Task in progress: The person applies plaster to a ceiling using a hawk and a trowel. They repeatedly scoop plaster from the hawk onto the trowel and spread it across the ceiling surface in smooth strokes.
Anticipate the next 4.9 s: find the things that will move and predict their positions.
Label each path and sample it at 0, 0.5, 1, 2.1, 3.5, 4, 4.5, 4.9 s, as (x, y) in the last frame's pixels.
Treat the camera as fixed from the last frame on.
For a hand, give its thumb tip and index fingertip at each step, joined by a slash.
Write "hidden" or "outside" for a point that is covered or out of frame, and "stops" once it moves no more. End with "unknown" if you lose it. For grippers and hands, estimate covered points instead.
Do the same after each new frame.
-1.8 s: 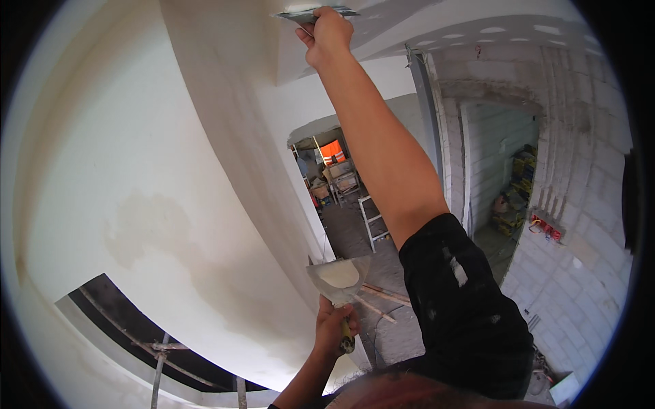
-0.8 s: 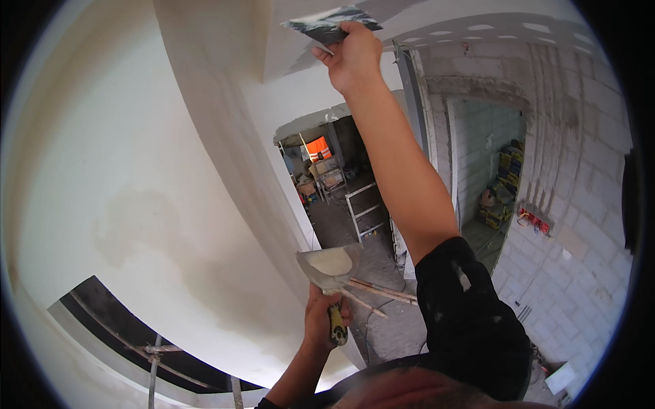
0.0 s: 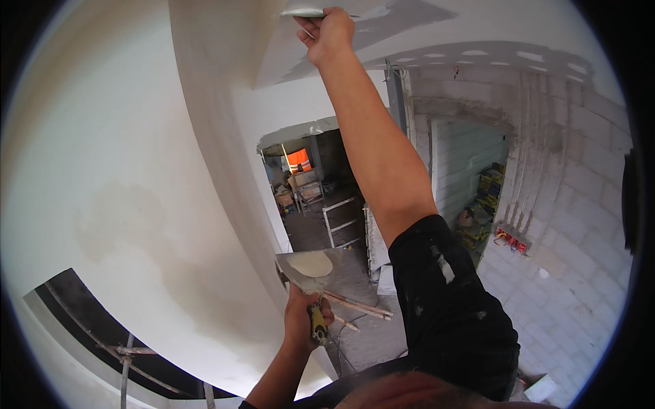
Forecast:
putty knife with yellow and black handle: (310, 284) (312, 275) (320, 275) (344, 274) (333, 269) (340, 268) (350, 264) (341, 263)
rectangular steel plastering blade: (316, 13) outside hidden (384, 225) outside outside (435, 128) (382, 224)
left hand: (314, 296)/(312, 275) (309, 289)/(313, 266) (314, 290)/(324, 259) (320, 290)/(348, 257) (320, 281)/(335, 254) (325, 278)/(346, 252) (329, 279)/(359, 244) (324, 279)/(344, 243)
right hand: (327, 12)/(319, 9) outside outside (404, 237)/(380, 220) outside outside (450, 153)/(440, 125) (390, 230)/(373, 216)

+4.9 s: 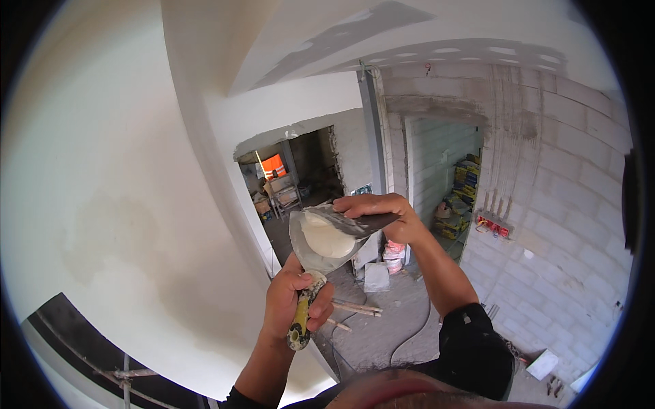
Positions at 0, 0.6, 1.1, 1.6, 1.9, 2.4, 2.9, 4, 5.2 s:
putty knife with yellow and black handle: (321, 260) (306, 255) (310, 258) (314, 255) (318, 256) (326, 253) (324, 251) (291, 258) (315, 254)
rectangular steel plastering blade: (358, 220) (312, 41) (314, 9) outside outside (405, 131) (356, 213) (325, 24) (398, 145)
left hand: (306, 277)/(322, 240) (298, 268)/(306, 243) (299, 271)/(309, 245) (303, 268)/(316, 240) (306, 269)/(321, 241) (311, 269)/(333, 238) (307, 267)/(326, 239) (282, 275)/(293, 246) (301, 268)/(323, 238)
right hand: (367, 224)/(348, 212) (326, 43)/(318, 40) (335, 6)/(322, 3) outside outside (417, 154)/(407, 130) (365, 226)/(349, 210) (335, 22)/(338, 18) (417, 163)/(403, 145)

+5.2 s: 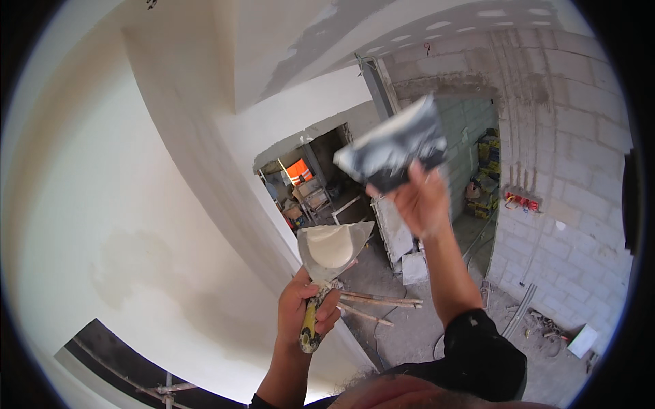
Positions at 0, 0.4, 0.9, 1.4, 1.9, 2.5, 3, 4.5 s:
putty knife with yellow and black handle: (326, 269) (332, 264) (310, 246) (330, 257) (330, 281) (338, 282) (332, 285) (333, 290)
rectangular steel plastering blade: (395, 147) (360, 232) (376, 249) (355, 253) (381, 200) (365, 254) (381, 219) (411, 225)
left hand: (314, 284)/(334, 252) (322, 274)/(338, 251) (321, 263)/(310, 241) (326, 273)/(329, 244) (324, 293)/(331, 272) (330, 297)/(332, 260) (324, 299)/(326, 266) (329, 304)/(330, 272)
right hand: (417, 162)/(401, 146) (369, 235)/(359, 225) (395, 245)/(382, 242) (369, 250)/(359, 247) (390, 218)/(389, 203) (389, 258)/(357, 242) (387, 236)/(392, 244) (424, 235)/(415, 235)

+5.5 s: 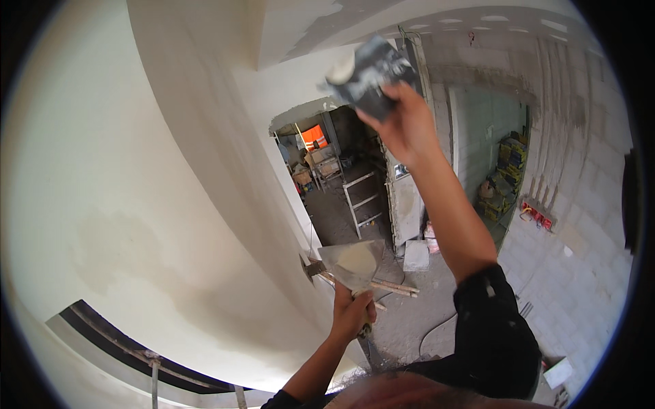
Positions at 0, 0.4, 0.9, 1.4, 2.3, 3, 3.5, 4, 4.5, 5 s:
putty knife with yellow and black handle: (355, 279) (349, 294) (346, 294) (348, 296) (350, 282) (354, 273) (357, 272) (349, 264) (364, 283) (352, 286)
rectangular steel plastering blade: (369, 78) (313, 20) (306, 12) (305, 1) (381, 47) (399, 170) (385, 223) (419, 219) (422, 215) (361, 75)
left hand: (368, 292)/(351, 266) (362, 309)/(345, 285) (358, 309)/(341, 286) (359, 313)/(344, 286) (348, 302)/(349, 266) (340, 292)/(353, 246) (340, 299)/(345, 239) (340, 282)/(344, 239) (349, 301)/(360, 261) (345, 301)/(351, 265)
right hand: (390, 87)/(378, 81) (320, 22)/(313, 20) (310, 11)/(304, 9) outside (407, 47)/(387, 39) (411, 191)/(400, 187) (395, 229)/(381, 217) (416, 237)/(410, 228) (437, 218)/(424, 220) (371, 90)/(369, 86)

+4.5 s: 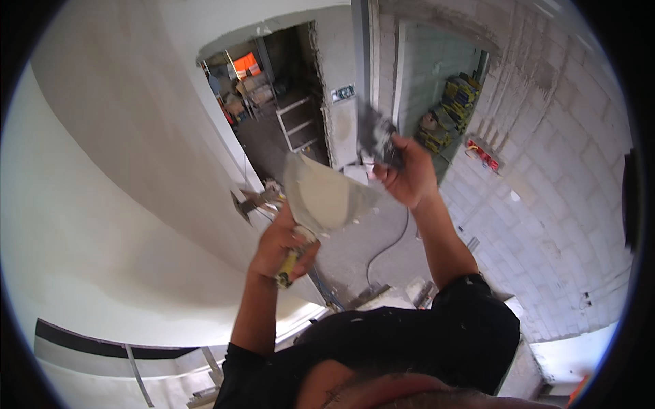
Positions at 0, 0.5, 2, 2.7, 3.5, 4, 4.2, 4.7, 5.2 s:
putty knife with yellow and black handle: (316, 215) (302, 219) (292, 225) (295, 234) (304, 242) (313, 241) (312, 241) (304, 240) (303, 242)
rectangular steel plastering blade: (378, 135) outside outside outside hidden hidden hidden hidden (347, 191)
left hand: (301, 239)/(308, 188) (296, 239)/(297, 194) (285, 247)/(287, 206) (289, 256)/(289, 212) (296, 264)/(302, 220) (300, 263)/(310, 218) (300, 263)/(312, 218) (287, 264)/(307, 216) (284, 265)/(309, 215)
right hand: (395, 139)/(379, 140) outside outside outside unknown

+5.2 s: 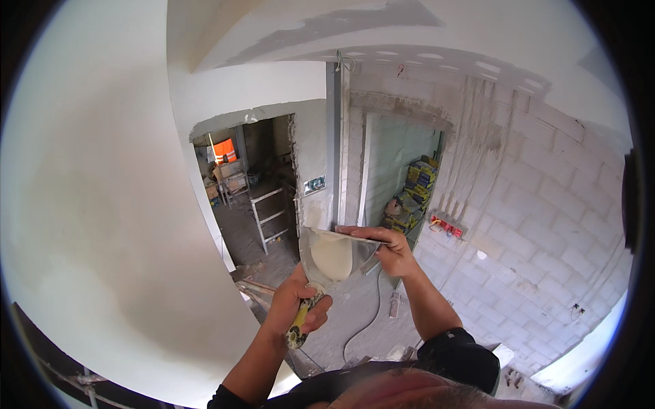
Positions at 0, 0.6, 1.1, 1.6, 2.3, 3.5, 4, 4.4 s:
putty knife with yellow and black handle: (325, 274) (300, 234) (325, 249) (302, 266) (332, 246) (267, 242) (274, 281) (270, 289)
rectangular steel plastering blade: (353, 238) (372, 246) (348, 247) (374, 204) (328, 221) (341, 102) (289, 24) (289, 18)
left hand: (313, 291)/(326, 257) (317, 252)/(302, 228) (317, 260)/(325, 234) (308, 283)/(304, 262) (328, 265)/(319, 232) (284, 258)/(270, 239) (289, 299)/(268, 276) (285, 304)/(265, 281)
right hand: (369, 252)/(354, 235) (394, 247)/(380, 242) (363, 245)/(349, 241) (380, 220)/(377, 208) (346, 237)/(337, 220) (356, 114)/(350, 107) (294, 28)/(297, 25) (295, 19)/(298, 17)

